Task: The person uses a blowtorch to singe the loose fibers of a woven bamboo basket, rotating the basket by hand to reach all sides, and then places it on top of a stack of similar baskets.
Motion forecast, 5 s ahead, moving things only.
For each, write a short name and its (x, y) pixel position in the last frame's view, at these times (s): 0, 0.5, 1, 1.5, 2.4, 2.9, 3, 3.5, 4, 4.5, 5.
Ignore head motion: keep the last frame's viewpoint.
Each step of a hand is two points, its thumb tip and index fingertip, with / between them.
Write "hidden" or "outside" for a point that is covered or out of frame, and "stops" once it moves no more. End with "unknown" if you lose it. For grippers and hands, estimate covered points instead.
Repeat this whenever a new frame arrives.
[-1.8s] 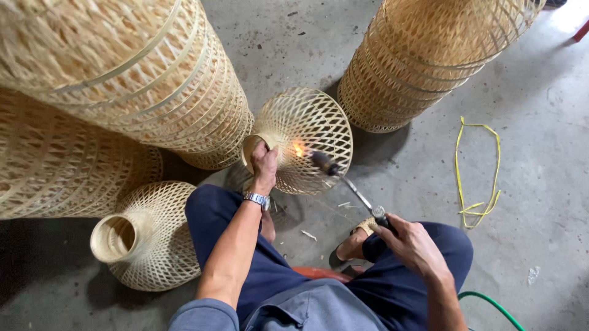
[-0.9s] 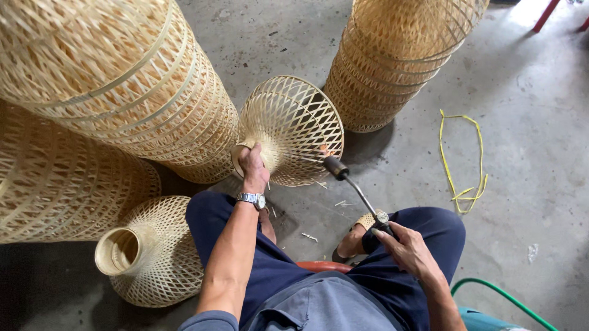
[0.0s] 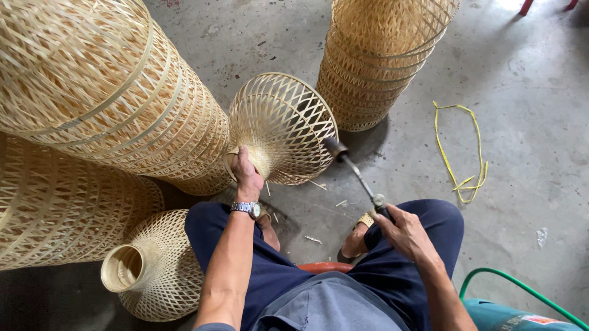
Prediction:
woven bamboo basket: (280, 129) (280, 130) (282, 126) (283, 116) (280, 109) (275, 101) (273, 104) (276, 107) (279, 107) (278, 106) (278, 100)
gas blowtorch: (362, 180) (337, 190) (355, 181) (346, 181) (370, 180) (354, 182) (373, 172) (359, 181) (371, 177) (366, 189) (375, 175)
left hand: (240, 146)/(247, 142) (243, 147)/(251, 139) (249, 146)/(256, 139) (250, 142)/(261, 139) (222, 136)/(235, 131) (231, 131)/(239, 123) (231, 131)/(240, 124) (241, 133)/(249, 127) (244, 135)/(249, 127) (234, 135)/(241, 130) (238, 135)/(240, 126)
right hand: (374, 214)/(376, 212) (359, 223)/(364, 226) (369, 216)/(369, 214) (363, 218)/(366, 217) (384, 217)/(385, 225) (373, 217)/(379, 228) (380, 207)/(387, 220) (375, 214)/(381, 225) (380, 207)/(387, 219) (377, 216)/(393, 231) (388, 211)/(393, 226)

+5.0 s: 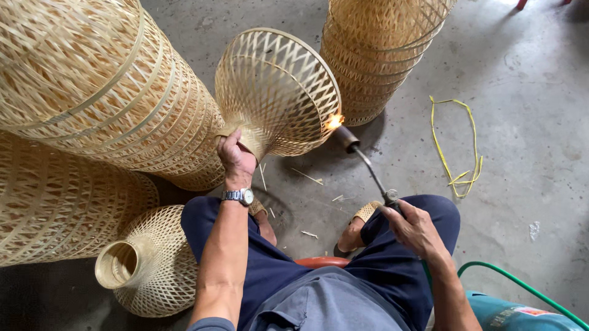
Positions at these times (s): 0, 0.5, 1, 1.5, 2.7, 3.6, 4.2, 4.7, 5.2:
woven bamboo basket: (275, 94) (267, 102) (274, 100) (269, 105) (274, 113) (265, 106) (268, 91) (258, 84) (257, 77)
gas blowtorch: (372, 171) (344, 172) (366, 174) (362, 169) (338, 170) (353, 170) (357, 162) (335, 160) (369, 158)
left hand: (234, 129)/(236, 120) (238, 129)/(247, 123) (235, 132)/(243, 126) (227, 134)/(232, 125) (247, 138)/(257, 133) (231, 137)/(236, 127) (260, 134)/(261, 138) (268, 143)/(264, 148) (262, 149)/(258, 158)
right hand: (385, 207)/(389, 222) (359, 207)/(365, 215) (382, 207)/(386, 219) (373, 201)/(376, 207) (353, 205)/(356, 207) (369, 204)/(379, 220) (368, 197)/(378, 212) (356, 198)/(362, 209) (384, 192)/(392, 207)

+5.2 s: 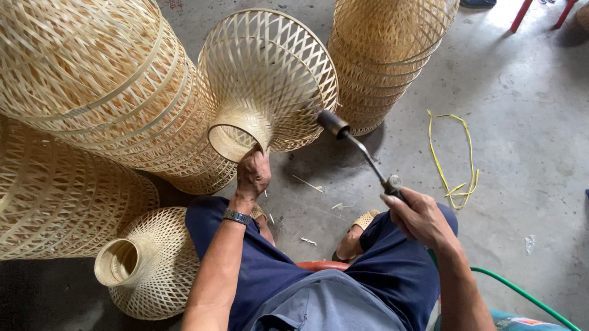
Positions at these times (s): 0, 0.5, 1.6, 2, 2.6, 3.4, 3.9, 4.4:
woven bamboo basket: (266, 83) (267, 81) (282, 96) (275, 122) (296, 158) (297, 189) (266, 88) (261, 83)
gas blowtorch: (373, 164) (377, 169) (350, 171) (336, 177) (376, 160) (431, 130) (431, 148) (422, 160)
green gas hose: (497, 277) (500, 280) (493, 284) (487, 277) (467, 267) (493, 272) (480, 271) (478, 270)
left hand: (268, 153)/(264, 161) (257, 144)/(256, 141) (255, 145)/(252, 130) (270, 150)/(263, 139) (256, 166)/(278, 150) (241, 133)/(246, 125) (240, 147)/(246, 140) (253, 144)/(253, 143)
right hand: (387, 197)/(394, 213) (394, 207)/(398, 221) (370, 211)/(378, 225) (359, 213)/(367, 223) (400, 186)/(415, 200) (462, 146)/(465, 164) (457, 168)/(456, 186) (449, 184)/(437, 191)

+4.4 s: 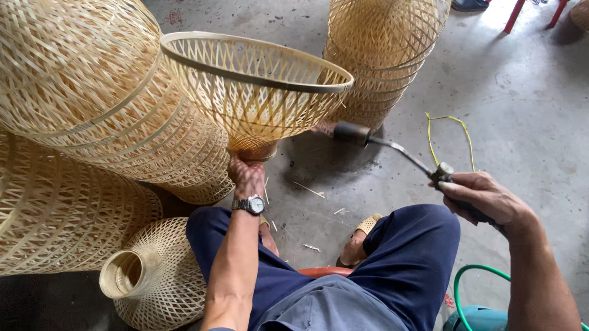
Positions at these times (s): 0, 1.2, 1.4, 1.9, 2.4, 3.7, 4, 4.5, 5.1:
woven bamboo basket: (255, 92) (250, 89) (262, 100) (290, 118) (289, 127) (258, 94) (269, 101) (296, 137) (335, 171)
gas blowtorch: (414, 161) (433, 154) (435, 148) (424, 105) (404, 106) (411, 162) (405, 127) (415, 101) (405, 109)
green gas hose: (475, 267) (478, 270) (479, 273) (481, 273) (481, 269) (484, 268) (482, 273) (510, 267) (526, 272)
left hand: (250, 152)/(250, 151) (216, 144)/(222, 144) (209, 139)/(218, 136) (227, 137)/(234, 134) (226, 138)/(232, 136) (187, 112)/(192, 117) (202, 125)/(205, 128) (258, 164)/(271, 160) (257, 190)/(267, 183)
right hand: (442, 183)/(431, 190) (460, 183)/(444, 188) (459, 177)/(451, 190) (442, 133)/(433, 140) (432, 136)/(432, 154) (429, 182)/(447, 205) (423, 162)/(422, 170) (399, 142)/(410, 156) (407, 148)/(419, 156)

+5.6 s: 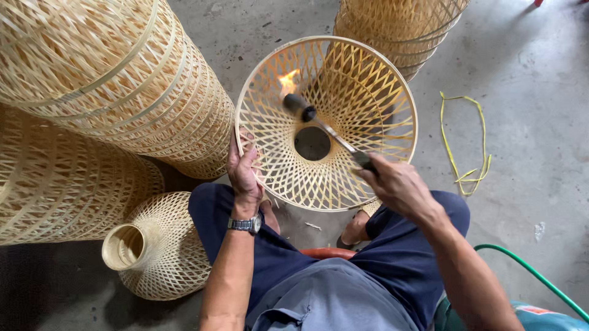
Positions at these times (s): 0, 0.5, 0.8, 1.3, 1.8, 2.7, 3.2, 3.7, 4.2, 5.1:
woven bamboo basket: (324, 125) (304, 111) (292, 98) (311, 106) (298, 83) (300, 65) (300, 55) (312, 48) (306, 55) (281, 68)
gas blowtorch: (338, 139) (359, 120) (365, 141) (339, 99) (385, 114) (344, 155) (323, 158) (311, 133) (330, 88) (334, 95)
green gas hose: (508, 254) (506, 254) (510, 259) (514, 258) (523, 264) (514, 271) (516, 273) (519, 281) (519, 279) (507, 270)
left hand: (254, 148)/(242, 124) (238, 138)/(215, 112) (227, 134)/(203, 105) (245, 133)/(225, 106) (235, 119)/(212, 89) (218, 109)/(200, 79) (201, 107)/(179, 82) (180, 102)/(150, 74) (195, 104)/(167, 73) (203, 105)/(183, 78)
right hand: (363, 170)/(366, 161) (369, 155)/(381, 155) (378, 174)/(395, 178) (358, 139)/(368, 135) (396, 151)/(413, 154) (360, 188)/(374, 198) (350, 187)/(365, 196) (341, 170)/(354, 185) (352, 143)/(354, 157) (347, 145)/(343, 135)

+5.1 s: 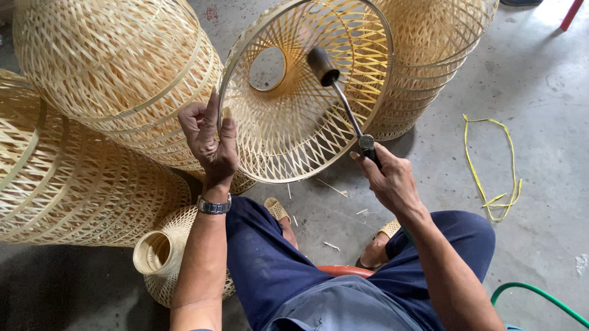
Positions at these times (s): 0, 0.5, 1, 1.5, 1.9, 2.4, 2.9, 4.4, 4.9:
woven bamboo basket: (302, 88) (301, 93) (304, 95) (309, 95) (309, 98) (295, 105) (341, 155) (262, 108) (86, 248)
gas blowtorch: (350, 112) (310, 127) (331, 123) (319, 140) (319, 117) (385, 139) (327, 101) (444, 99) (445, 147)
green gas hose: (525, 286) (515, 284) (514, 283) (519, 292) (522, 290) (535, 298) (508, 302) (462, 226) (468, 208)
left hand: (230, 120)/(215, 97) (233, 124)/(218, 101) (238, 126)/(224, 100) (240, 126)/(226, 103) (241, 123)/(231, 100) (238, 125)/(226, 102) (308, 162)/(301, 142) (170, 190)/(172, 185) (67, 268)/(61, 278)
right hand: (362, 159)/(358, 150) (332, 161)/(330, 152) (342, 158)/(356, 163) (332, 165)/(345, 179) (343, 150)/(340, 146) (391, 179)/(402, 183) (342, 154)/(343, 158) (435, 149)/(440, 144) (428, 144)/(435, 130)

